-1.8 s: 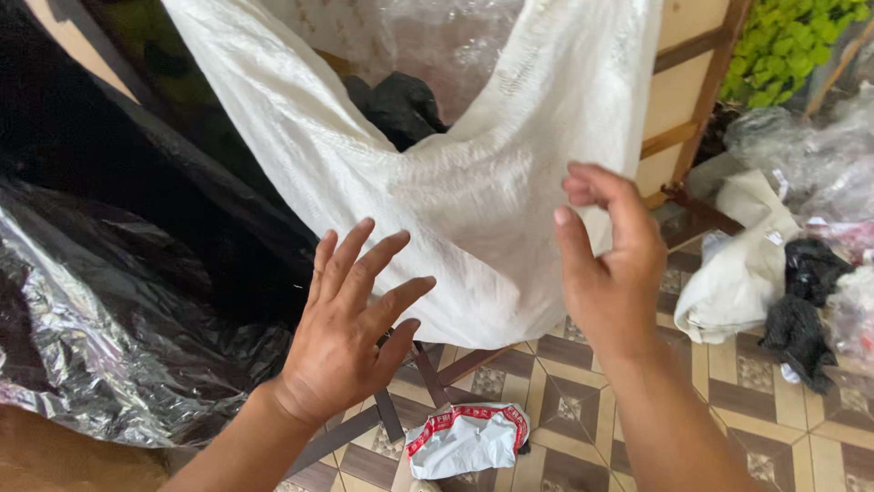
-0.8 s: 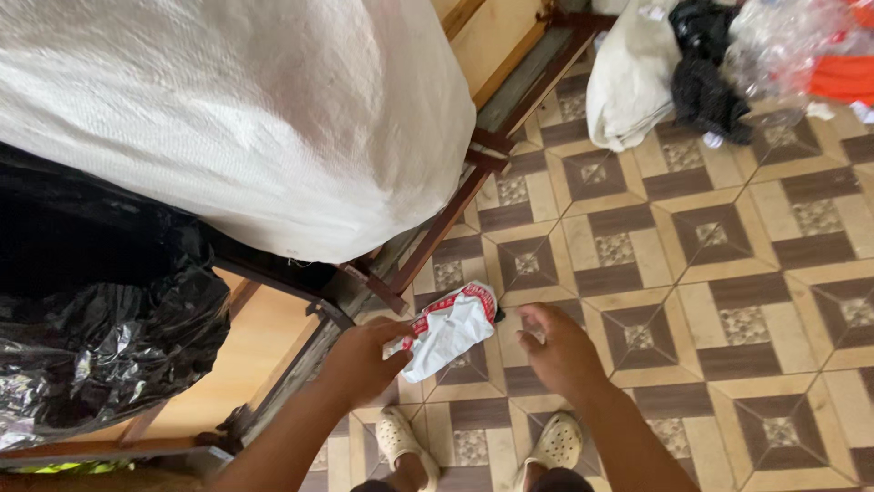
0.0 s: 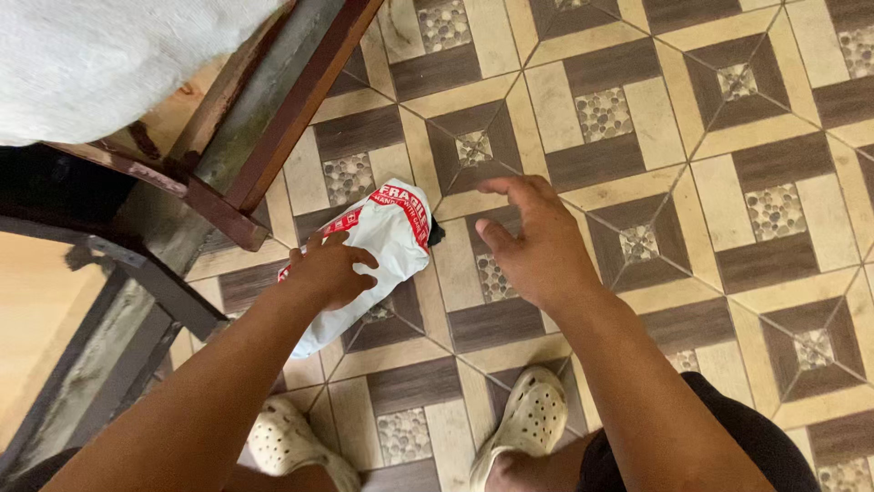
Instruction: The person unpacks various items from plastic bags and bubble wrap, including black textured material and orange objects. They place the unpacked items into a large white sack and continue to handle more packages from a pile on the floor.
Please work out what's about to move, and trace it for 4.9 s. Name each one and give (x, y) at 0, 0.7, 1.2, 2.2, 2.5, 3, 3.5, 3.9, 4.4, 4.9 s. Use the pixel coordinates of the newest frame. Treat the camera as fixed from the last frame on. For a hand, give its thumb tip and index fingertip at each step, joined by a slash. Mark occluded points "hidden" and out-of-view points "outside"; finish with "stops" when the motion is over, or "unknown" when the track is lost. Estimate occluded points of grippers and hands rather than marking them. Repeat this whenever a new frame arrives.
white mailer bag with red fragile tape: (366, 260) (463, 125) hidden hidden hidden hidden hidden hidden hidden hidden
left hand: (376, 286)/(375, 266) (397, 159)/(399, 138) unknown
right hand: (480, 227)/(485, 191) (518, 179)/(557, 150) unknown

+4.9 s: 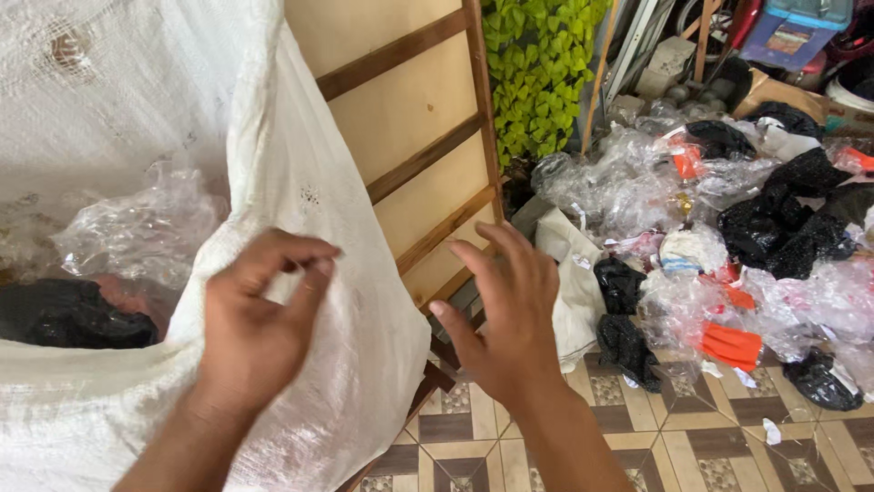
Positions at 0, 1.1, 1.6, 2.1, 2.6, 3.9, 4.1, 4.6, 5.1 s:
clear plastic bags with orange handle strips: (706, 325) (706, 325) (706, 325) (706, 325) (706, 325) (706, 325) (706, 325) (724, 291) (700, 289)
white paper scrap: (772, 432) (772, 432) (772, 432) (772, 432) (772, 432) (772, 432) (772, 432) (710, 351) (719, 336)
left hand: (325, 268)/(329, 257) (696, 333)/(697, 325) (723, 269)/(726, 265) (764, 244)/(765, 241) (767, 233)/(765, 229) (630, 324)/(625, 293) (611, 322)/(603, 287) (662, 282)/(652, 266) (633, 272)/(632, 262)
right hand: (436, 303)/(456, 245) (770, 384)/(832, 340) (814, 348)/(869, 311) (853, 314)/outside (861, 292)/outside (688, 372)/(689, 365) (674, 393)/(680, 394) (662, 382)/(660, 377) (662, 363)/(655, 349)

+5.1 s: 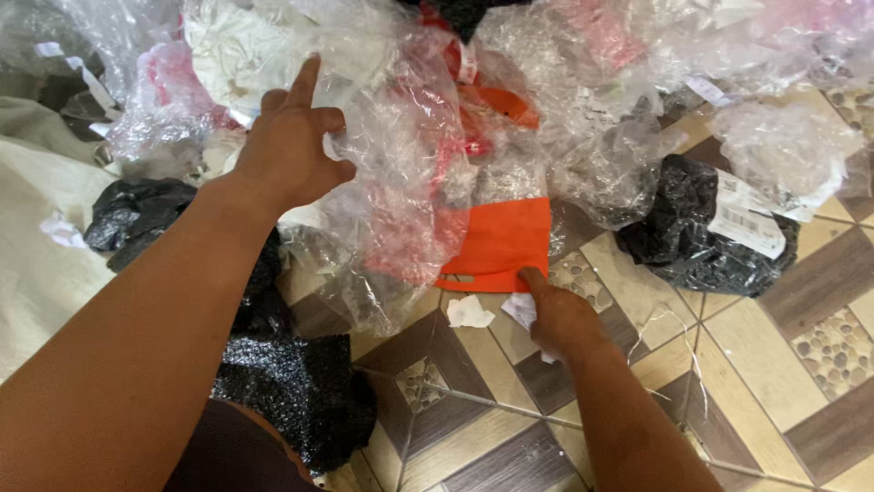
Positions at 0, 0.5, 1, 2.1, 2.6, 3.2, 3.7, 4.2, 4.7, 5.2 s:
clear plastic bags with orange handle strips: (423, 205) (425, 205) (420, 206) (394, 242) (305, 136) (328, 138) (320, 135) (349, 138) (340, 160) (331, 156)
clear bubble wrap sheet: (587, 130) (587, 130) (587, 130) (587, 130) (520, 97) (568, 108) (555, 120) (543, 72) (534, 69) (497, 71)
white paper scrap: (549, 355) (524, 313) (499, 272) hidden hidden hidden hidden hidden hidden hidden
left hand: (346, 172)/(338, 139) (346, 173)/(343, 142) (335, 172)/(328, 152) (413, 183)/(424, 119) (264, 62)/(239, 12) (295, 61)/(285, 10) (283, 57)/(272, 3) (331, 76)/(323, 29) (314, 98)/(314, 51) (302, 101)/(294, 56)
right hand: (540, 320)/(525, 285) (477, 316)/(453, 297) (511, 278)/(497, 254) (386, 159)/(393, 100) (528, 44)/(552, 18) (537, 222)/(546, 196) (556, 159)/(567, 164) (541, 148)/(557, 98) (570, 81)/outside (504, 132)/(514, 103)

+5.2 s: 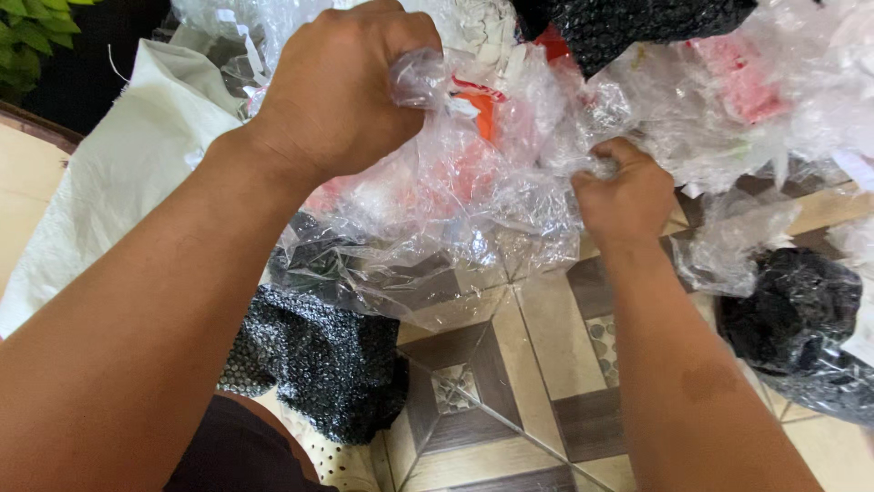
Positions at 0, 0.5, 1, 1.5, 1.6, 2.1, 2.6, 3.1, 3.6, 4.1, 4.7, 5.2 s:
clear plastic bags with orange handle strips: (444, 184) (371, 249) hidden hidden hidden hidden hidden hidden hidden hidden hidden hidden
clear bubble wrap sheet: (601, 123) (569, 152) hidden hidden hidden hidden hidden hidden hidden hidden hidden hidden
left hand: (419, 111)/(428, 68) (246, 134)/(215, 63) unknown
right hand: (581, 178)/(599, 152) (603, 205)/(631, 159) unknown

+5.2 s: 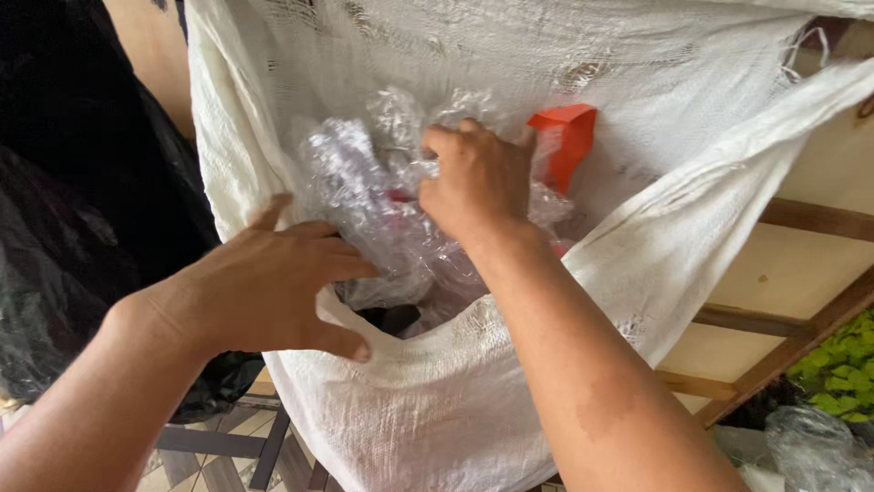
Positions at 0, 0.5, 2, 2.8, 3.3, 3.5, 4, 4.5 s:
clear plastic bags with orange handle strips: (546, 171) (546, 171) (490, 199) (517, 195) (517, 195) hidden hidden hidden
clear bubble wrap sheet: (396, 184) (382, 219) (367, 221) (367, 221) hidden hidden hidden hidden
left hand: (389, 328)/(397, 292) (352, 308)/(366, 286) (380, 385)/(382, 366) (510, 344)/(526, 293) outside outside outside outside
right hand: (439, 181)/(432, 154) (360, 294)/(344, 256) (461, 282)/(459, 259) (556, 329)/(576, 272) outside outside outside outside

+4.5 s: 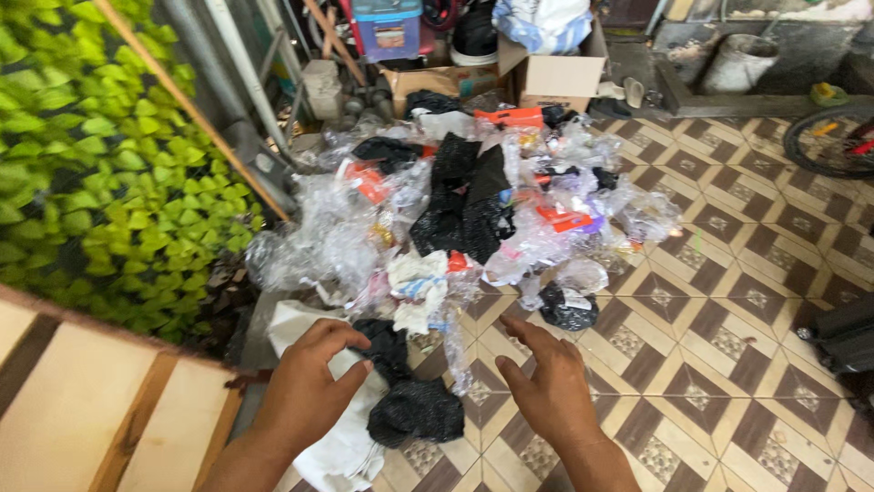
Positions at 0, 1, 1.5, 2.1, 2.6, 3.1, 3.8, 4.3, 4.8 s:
black plastic wrap with white label: (568, 306) (568, 306) (568, 306) (568, 306) (568, 306) (568, 306) (568, 306) (557, 297) (560, 265)
small crumpled clear plastic wrap: (582, 276) (582, 276) (582, 276) (582, 276) (582, 276) (582, 276) (582, 276) (564, 297) (579, 271)
left hand: (368, 363)/(363, 344) (553, 230)/(547, 219) (578, 159)/(573, 152) (591, 168)/(581, 164) (605, 198)/(591, 199) (596, 250)/(577, 258) (531, 332)/(499, 353) (549, 303)/(520, 309) (540, 284)/(525, 281)
right hand: (500, 362)/(506, 320) (657, 243)/(654, 217) (663, 181)/(661, 160) (667, 166)/(659, 137) (665, 177)/(655, 151) (637, 226)/(620, 206) (560, 291)/(558, 282) (555, 313)/(543, 307) (556, 276)/(549, 279)

